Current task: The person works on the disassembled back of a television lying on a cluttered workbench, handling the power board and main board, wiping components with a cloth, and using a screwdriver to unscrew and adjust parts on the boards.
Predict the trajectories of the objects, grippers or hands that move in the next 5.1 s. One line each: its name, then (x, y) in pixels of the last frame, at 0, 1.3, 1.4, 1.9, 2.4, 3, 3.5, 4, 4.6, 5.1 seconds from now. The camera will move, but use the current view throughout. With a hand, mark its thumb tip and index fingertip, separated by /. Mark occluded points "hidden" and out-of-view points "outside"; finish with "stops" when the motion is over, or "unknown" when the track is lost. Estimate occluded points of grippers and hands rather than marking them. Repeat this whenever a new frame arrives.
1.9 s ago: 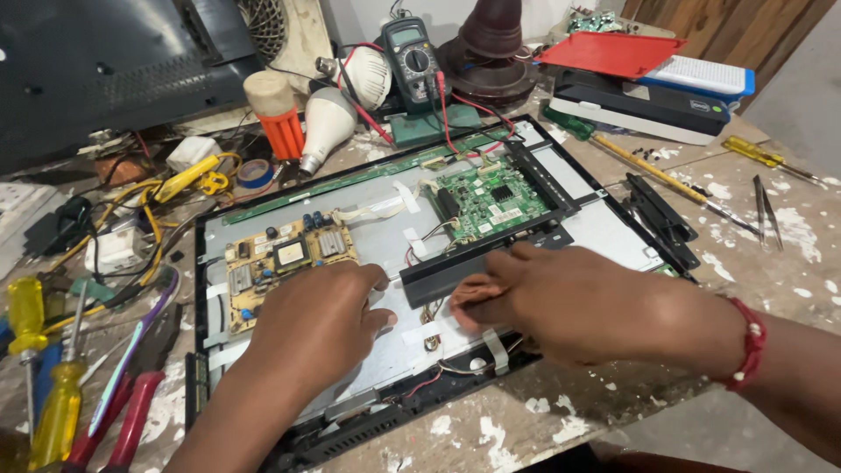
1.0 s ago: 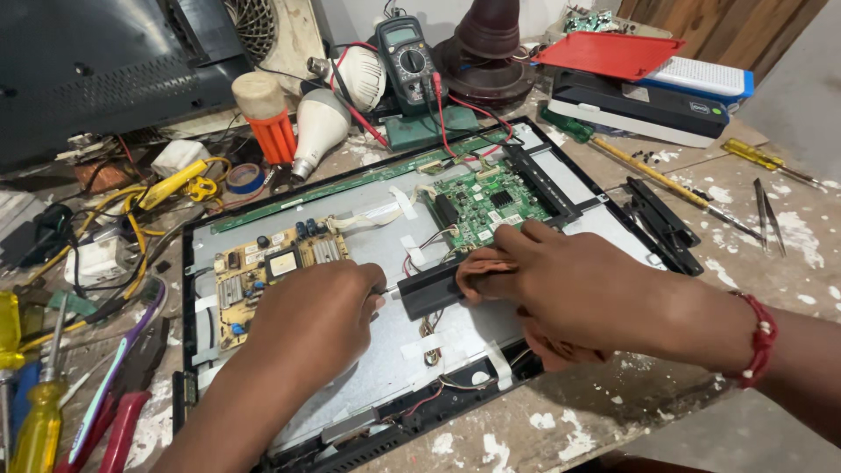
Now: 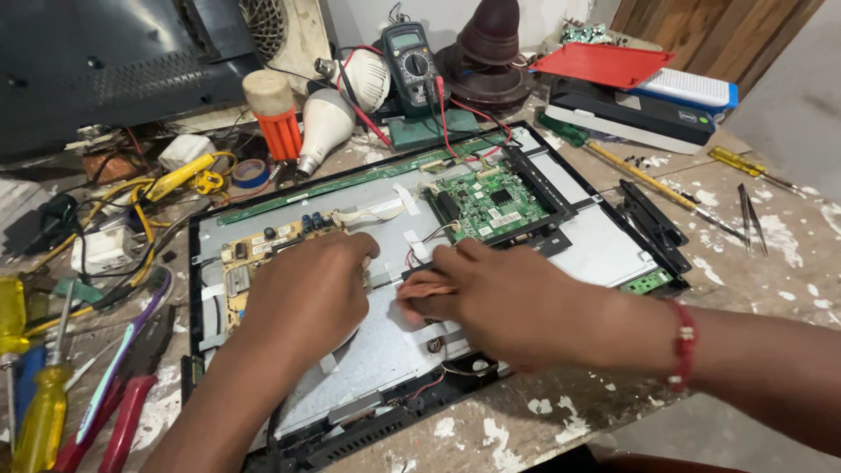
rust-brown cloth: (423, 289) (539, 342) (523, 322) (480, 348) (518, 346) (556, 317) (529, 345) (682, 292) (517, 268) (485, 282)
left hand: (347, 278)/(366, 259) (364, 281)/(367, 282) (368, 282)/(369, 284) (357, 284)/(367, 278) (362, 288)/(371, 284) (362, 301)/(375, 291) (386, 280)/(397, 270) (419, 263)/(413, 263) (431, 267)/(433, 262) (426, 269)/(430, 264)
right hand: (504, 347)/(413, 306) (505, 323)/(453, 281) (447, 276)/(423, 233) (423, 297)/(413, 280) (462, 311)/(433, 290) (542, 312)/(492, 273) (491, 314)/(439, 299) (582, 229)/(545, 190) (577, 300)/(510, 281) (517, 310)/(505, 291)

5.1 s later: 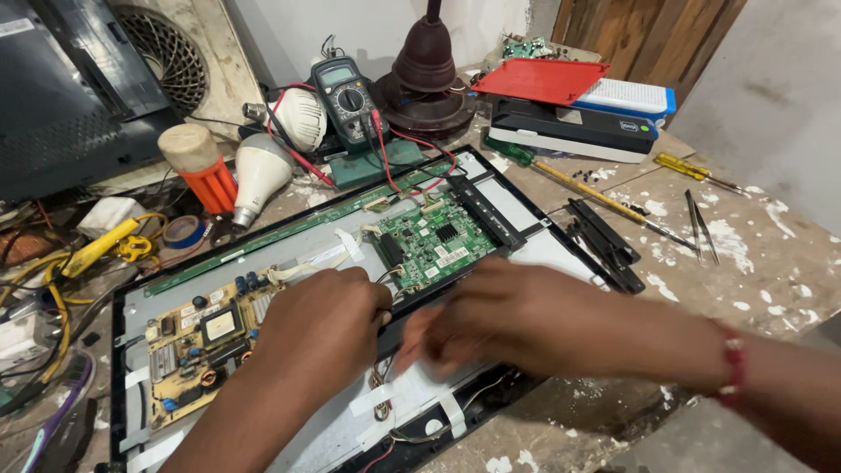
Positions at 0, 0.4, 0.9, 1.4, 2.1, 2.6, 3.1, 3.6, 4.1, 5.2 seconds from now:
rust-brown cloth: (427, 342) (449, 341) (438, 340) (633, 273) (633, 328) (594, 321) (587, 312) (529, 306) (583, 308) (448, 323)
right hand: (463, 370)/(449, 348) (473, 359)/(463, 349) (501, 347)/(460, 344) (601, 255)/(524, 238) (557, 296)/(525, 284) (560, 295)/(514, 266) (547, 304)/(530, 279) (513, 313)/(482, 289) (541, 284)/(524, 251) (469, 337)/(442, 311)

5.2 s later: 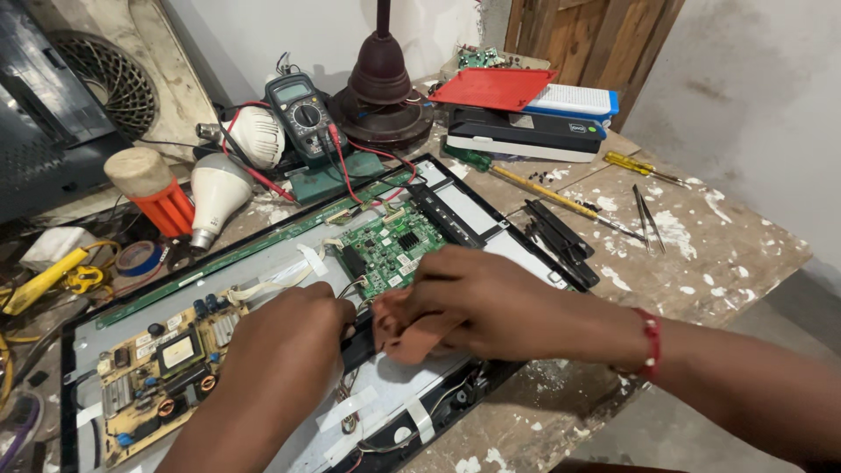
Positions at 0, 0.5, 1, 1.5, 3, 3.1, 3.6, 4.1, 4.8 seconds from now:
rust-brown cloth: (410, 328) (416, 316) (522, 304) (424, 342) (710, 222) (694, 238) (666, 233) (653, 223) (629, 233)
left hand: (329, 342)/(348, 329) (327, 341)/(348, 327) (324, 343)/(344, 330) (328, 335)/(339, 328) (341, 337)/(346, 319) (346, 340)/(350, 313) (426, 306)/(414, 285) (422, 302)/(417, 285) (375, 353)/(360, 326)
right hand: (432, 340)/(404, 317) (436, 337)/(415, 317) (504, 308)/(476, 258) (427, 353)/(413, 335) (688, 178)/(681, 151) (670, 197)/(664, 168) (645, 221)/(653, 183) (608, 237)/(600, 217) (604, 238)/(598, 216)

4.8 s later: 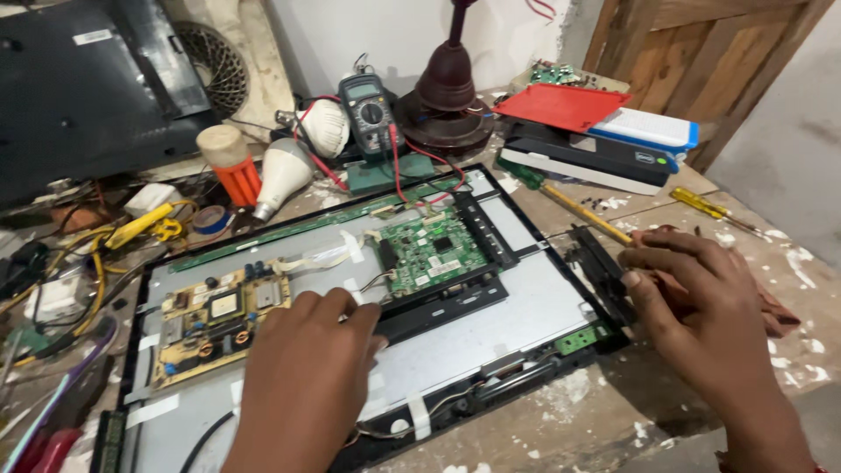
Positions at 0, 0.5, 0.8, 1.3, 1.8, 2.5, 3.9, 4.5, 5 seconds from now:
small yellow screwdriver: (716, 212) (716, 212) (716, 212) hidden hidden hidden hidden (673, 200) (668, 137)
left hand: (377, 349)/(368, 321) (204, 367)/(225, 329) (144, 355)/(167, 318) (56, 352)/(65, 322) outside outside (267, 314)/(261, 292) (495, 232)/(479, 229) (559, 231)/(534, 224)
right hand: (637, 281)/(635, 257) (557, 316)/(559, 288) (521, 324)/(518, 301) (390, 330)/(391, 313) (333, 336)/(338, 315) (227, 342)/(236, 320) (647, 159)/(659, 160) (680, 207)/(680, 202) (650, 154)/(656, 144)

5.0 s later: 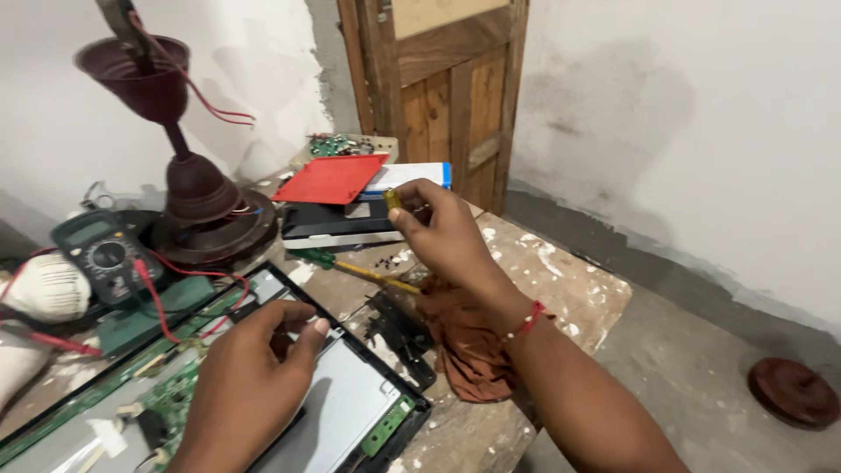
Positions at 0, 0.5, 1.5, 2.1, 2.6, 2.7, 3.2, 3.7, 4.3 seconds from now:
small yellow screwdriver: (393, 201) (278, 318) (108, 437) outside outside outside outside outside outside
left hand: (326, 324)/(308, 321) (249, 381)/(243, 371) outside outside outside outside outside outside outside
right hand: (394, 214)/(398, 203) (297, 288)/(296, 283) (116, 423)/(130, 399) outside/(48, 459) outside outside outside outside outside

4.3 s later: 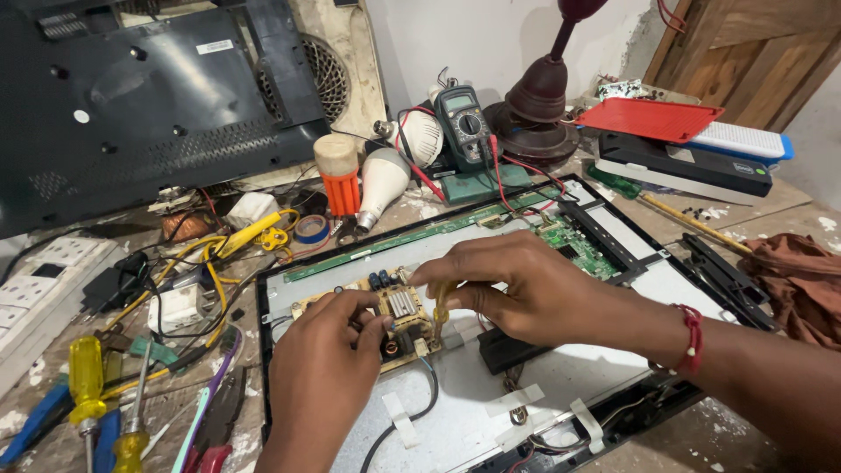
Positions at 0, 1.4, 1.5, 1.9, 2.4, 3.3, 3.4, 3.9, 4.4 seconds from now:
left hand: (383, 322)/(373, 299) (373, 328)/(359, 306) (372, 329)/(358, 308) (371, 328)/(357, 309) (371, 329)/(356, 308) (374, 333)/(360, 313) (374, 333)/(358, 314) (371, 332)/(357, 312) (369, 326)/(355, 306)
right hand: (453, 304)/(412, 276) (425, 314)/(401, 284) (417, 312)/(403, 278) (434, 311)/(399, 285) (423, 326)/(390, 290) (428, 303)/(417, 262) (429, 301)/(423, 262) (432, 302)/(417, 271) (436, 294)/(428, 254)

